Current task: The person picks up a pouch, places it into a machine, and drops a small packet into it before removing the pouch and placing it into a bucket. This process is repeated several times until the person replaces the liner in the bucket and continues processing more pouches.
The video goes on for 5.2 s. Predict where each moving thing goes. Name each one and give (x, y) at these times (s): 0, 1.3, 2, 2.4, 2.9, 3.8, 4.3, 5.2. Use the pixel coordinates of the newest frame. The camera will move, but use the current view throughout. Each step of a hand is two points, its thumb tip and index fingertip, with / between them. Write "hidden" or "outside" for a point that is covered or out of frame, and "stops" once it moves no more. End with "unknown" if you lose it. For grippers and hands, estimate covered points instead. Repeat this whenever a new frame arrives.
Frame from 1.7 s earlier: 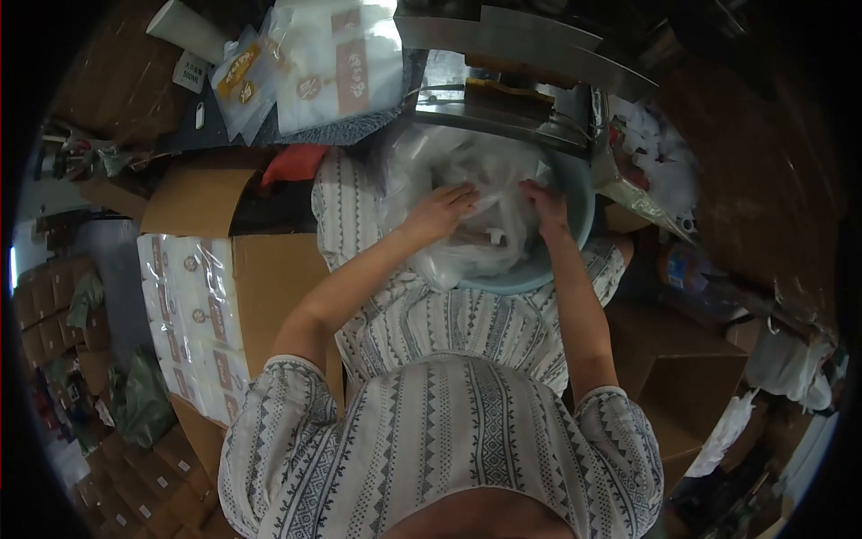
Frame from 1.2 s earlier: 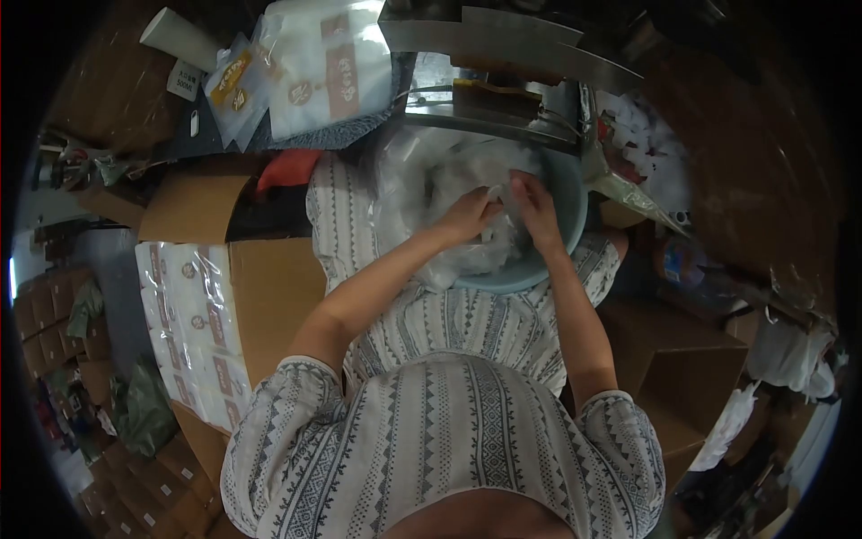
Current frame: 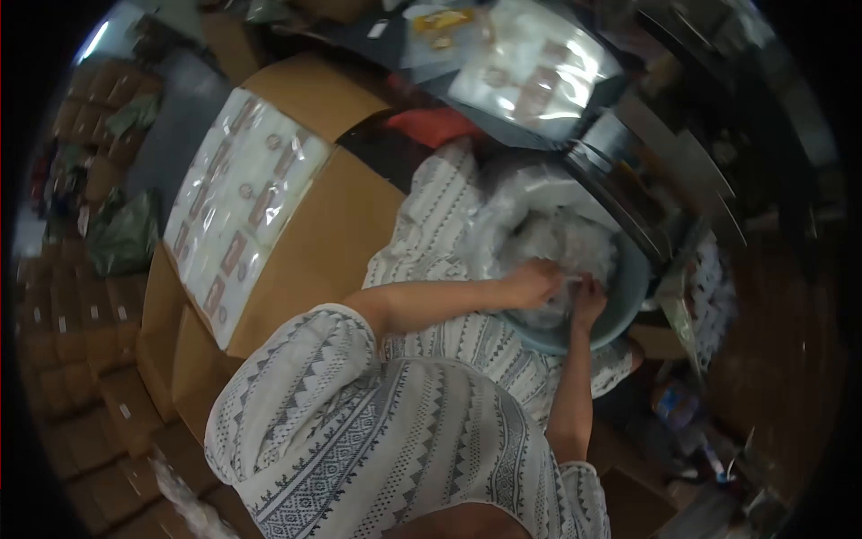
clear plastic bag full of pouches: (559, 263) (104, 300) hidden hidden hidden hidden hidden hidden
light blue plastic bucket: (566, 263) (551, 263) (560, 261) (565, 261) (571, 263) (585, 256) stops
clear plastic liner bag: hidden hidden hidden (496, 230) (497, 214) (547, 277) (547, 297) (554, 295)
left hand: (554, 293)/(553, 282) (77, 275)/(88, 259) (500, 212)/(498, 206) (492, 205)/(485, 203) (472, 175)/(472, 179) (520, 259)/(524, 274) (522, 270)/(524, 280) (492, 192)/(488, 187)
right hand: (585, 274)/(580, 275) (563, 280)/(559, 277) (526, 355)/(528, 333) (524, 353)/(529, 333) (536, 348)/(545, 331) (559, 278)/(558, 284) (571, 297)/(573, 301) (645, 364)/(643, 365)

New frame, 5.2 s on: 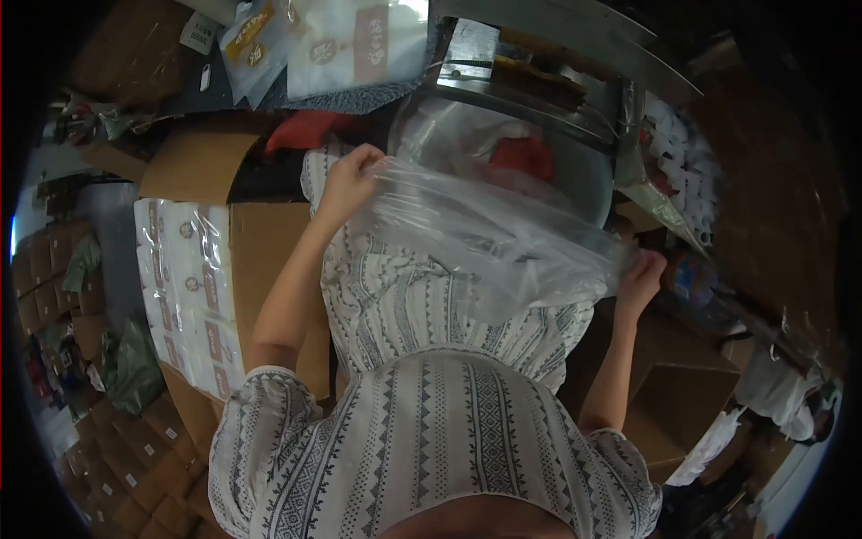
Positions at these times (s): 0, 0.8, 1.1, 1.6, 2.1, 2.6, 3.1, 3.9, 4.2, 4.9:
light blue plastic bucket: (509, 168) (509, 168) (509, 168) (502, 195) (507, 188) (504, 185) (506, 197) stops
clear plastic liner bag: (496, 240) (446, 175) (462, 189) (483, 184) (502, 185) (504, 188) (506, 199) (501, 194) stops
bunch of yellow-label spouted pouches: (256, 49) (256, 49) (256, 49) (256, 49) (256, 49) (256, 49) (256, 49) (256, 49) (256, 48) (495, 202)
left hand: (384, 163)/(379, 159) (323, 147)/(311, 123) (411, 246)/(424, 221) (437, 243)/(439, 219) (402, 135)/(394, 121) (457, 101)/(449, 81) (461, 93)/(458, 82) (362, 153)/(371, 150) (330, 171)/(338, 164) (365, 148)/(374, 140)
right hand: (642, 254)/(639, 255) (508, 209)/(502, 189) (504, 303)/(496, 284) (543, 259)/(546, 236) (584, 194)/(614, 178) (637, 153)/(619, 136) (605, 139)/(587, 129) (397, 143)/(411, 110) (284, 37)/(320, 17) (522, 188)/(523, 185)

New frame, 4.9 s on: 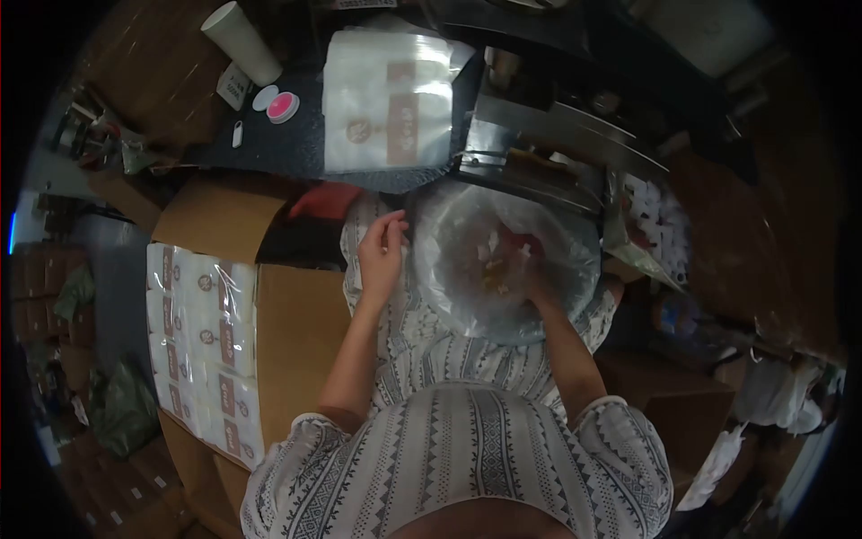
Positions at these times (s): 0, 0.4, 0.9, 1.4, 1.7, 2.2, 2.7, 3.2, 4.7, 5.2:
bunch of yellow-label spouted pouches: (496, 269) (522, 271) (522, 271) (522, 271) (522, 271) (522, 271) (522, 271) (522, 271) hidden hidden
clear pouch with yellow label: hidden (394, 110) (388, 150) (483, 223) (515, 235) (520, 230) (523, 227) hidden hidden hidden
clear pouch with yellow label: hidden hidden hidden hidden hidden hidden (391, 148) (482, 227) (512, 245) (526, 227)
white plastic spout: hidden hidden hidden hidden hidden hidden hidden (543, 226) (552, 201) hidden
left hand: (395, 223)/(403, 217) (415, 167)/(406, 138) (402, 194)/(406, 165) (468, 239)/(470, 232) (502, 257)/(504, 248) (531, 189)/(527, 199) (421, 186)/(412, 158) (464, 238)/(471, 228) (499, 243)/(500, 235) (495, 170)/(481, 165)
right hand: (519, 255)/(519, 253) (612, 251)/(615, 237) (639, 232)/(656, 226) (581, 242)/(584, 220) (560, 243)/(561, 217) (621, 227)/(622, 212) (633, 215)/(637, 204) (555, 229)/(549, 208) (561, 217)/(561, 192) (646, 227)/(655, 222)

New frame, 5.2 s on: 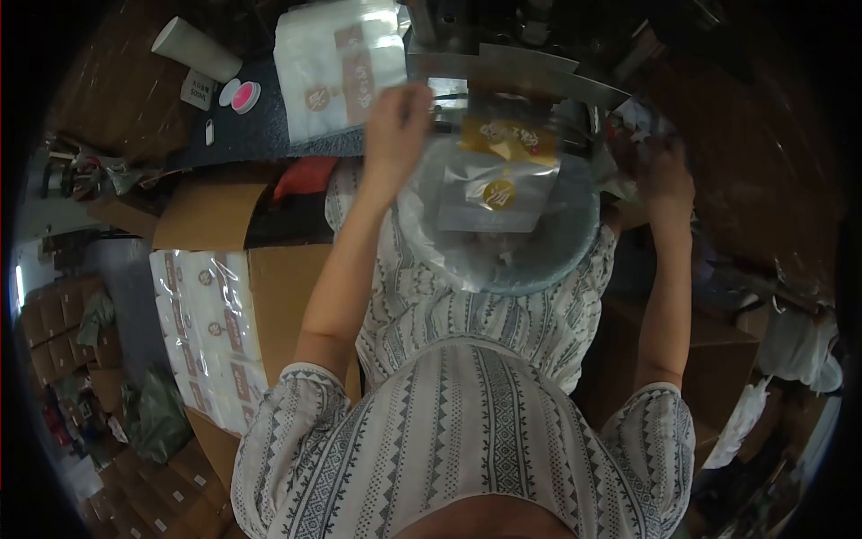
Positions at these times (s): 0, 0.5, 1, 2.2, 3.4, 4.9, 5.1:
clear pouch with yellow label: hidden (352, 130) (447, 164) (504, 171) hidden hidden hidden
left hand: (454, 113)/(443, 111) (373, 154)/(371, 137) (455, 189)/(456, 180) (485, 120)/(486, 134) (488, 176)/(485, 181) (498, 128)/(498, 142) (494, 118)/(496, 132)
right hand: (642, 158)/(652, 152) (638, 158)/(637, 135) (521, 173)/(522, 148) (640, 155)/(644, 135) (560, 124)/(567, 109) (583, 158)/(583, 126) (642, 158)/(649, 140)

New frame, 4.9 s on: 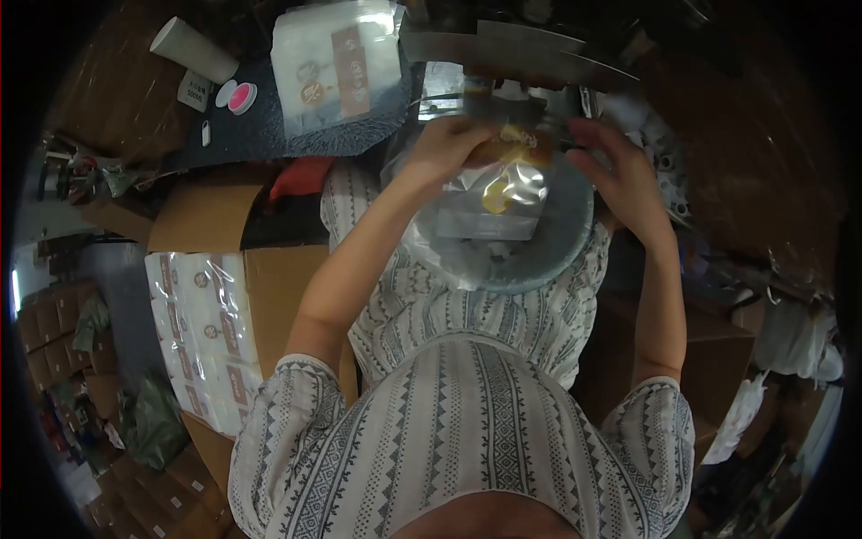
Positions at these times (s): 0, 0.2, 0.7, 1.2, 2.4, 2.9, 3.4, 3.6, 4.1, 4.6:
clear pouch with yellow label: hidden hidden (349, 121) (368, 139) (482, 167) (501, 172) (501, 166) (501, 166) hidden hidden
clear pouch with yellow label: hidden hidden hidden hidden hidden hidden (351, 98) (362, 144) (484, 193) (498, 161)
white plastic spout: hidden hidden hidden hidden hidden hidden hidden (562, 133) (513, 126) hidden
left hand: (493, 126)/(493, 141) (489, 117)/(491, 131) (369, 154)/(364, 123) (385, 157)/(384, 156) (481, 187)/(476, 181) (494, 123)/(497, 139) (403, 140)/(382, 107) (375, 163)/(373, 158) (479, 178)/(479, 179) (402, 87)/(371, 64)
right hand: (577, 155)/(577, 124) (635, 155)/(641, 137) (630, 154)/(639, 148) (623, 161)/(628, 149) (554, 176)/(550, 156) (581, 150)/(581, 126) (631, 142)/(633, 136) (569, 142)/(574, 133) (533, 137)/(540, 120) (607, 133)/(602, 116)

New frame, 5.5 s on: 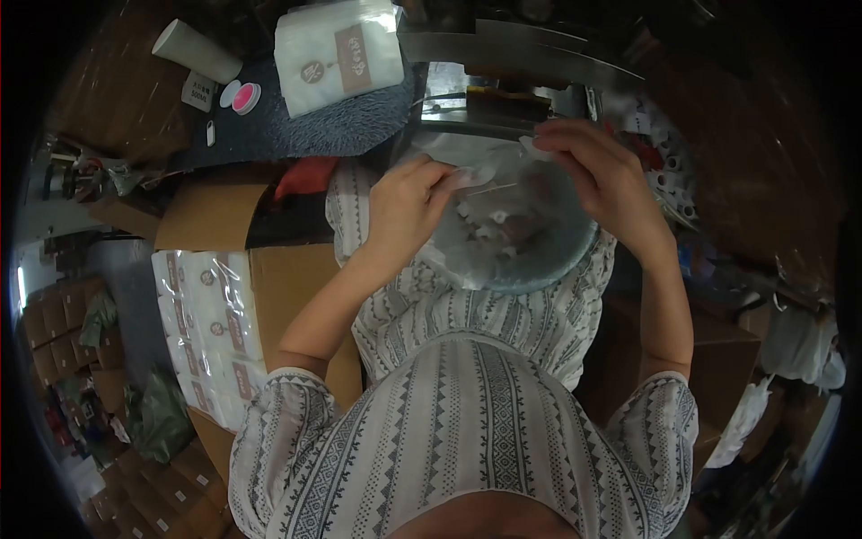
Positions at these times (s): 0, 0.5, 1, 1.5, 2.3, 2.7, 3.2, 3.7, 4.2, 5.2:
clear pouch with yellow label: (465, 167) (480, 170) (504, 175) (501, 165) hidden hidden hidden hidden hidden hidden
clear pouch with yellow label: hidden hidden hidden hidden (340, 126) (349, 143) (486, 197) (498, 166) (498, 166) hidden
clear pouch with yellow label: hidden hidden hidden hidden hidden hidden (347, 132) (347, 132) (403, 157) (502, 173)
white plastic spout: (536, 147) (544, 166) hidden hidden hidden hidden hidden hidden hidden hidden
white plastic spout: hidden hidden hidden hidden hidden (564, 137) (515, 127) hidden hidden hidden
left hand: (456, 182)/(452, 176) (474, 188)/(467, 182) (495, 123)/(498, 135) (376, 49)/(347, 24) (354, 155)/(347, 145) (358, 167)/(357, 156) (482, 184)/(477, 186) (450, 118)/(436, 115) (399, 184)/(399, 173) (497, 125)/(499, 141)
right hand: (561, 157)/(545, 141) (568, 177)/(553, 165) (585, 154)/(582, 127) (662, 183)/(672, 183) (635, 148)/(639, 135) (576, 145)/(572, 124) (544, 143)/(541, 116) (618, 135)/(617, 126) (504, 154)/(506, 126) (596, 146)/(601, 128)

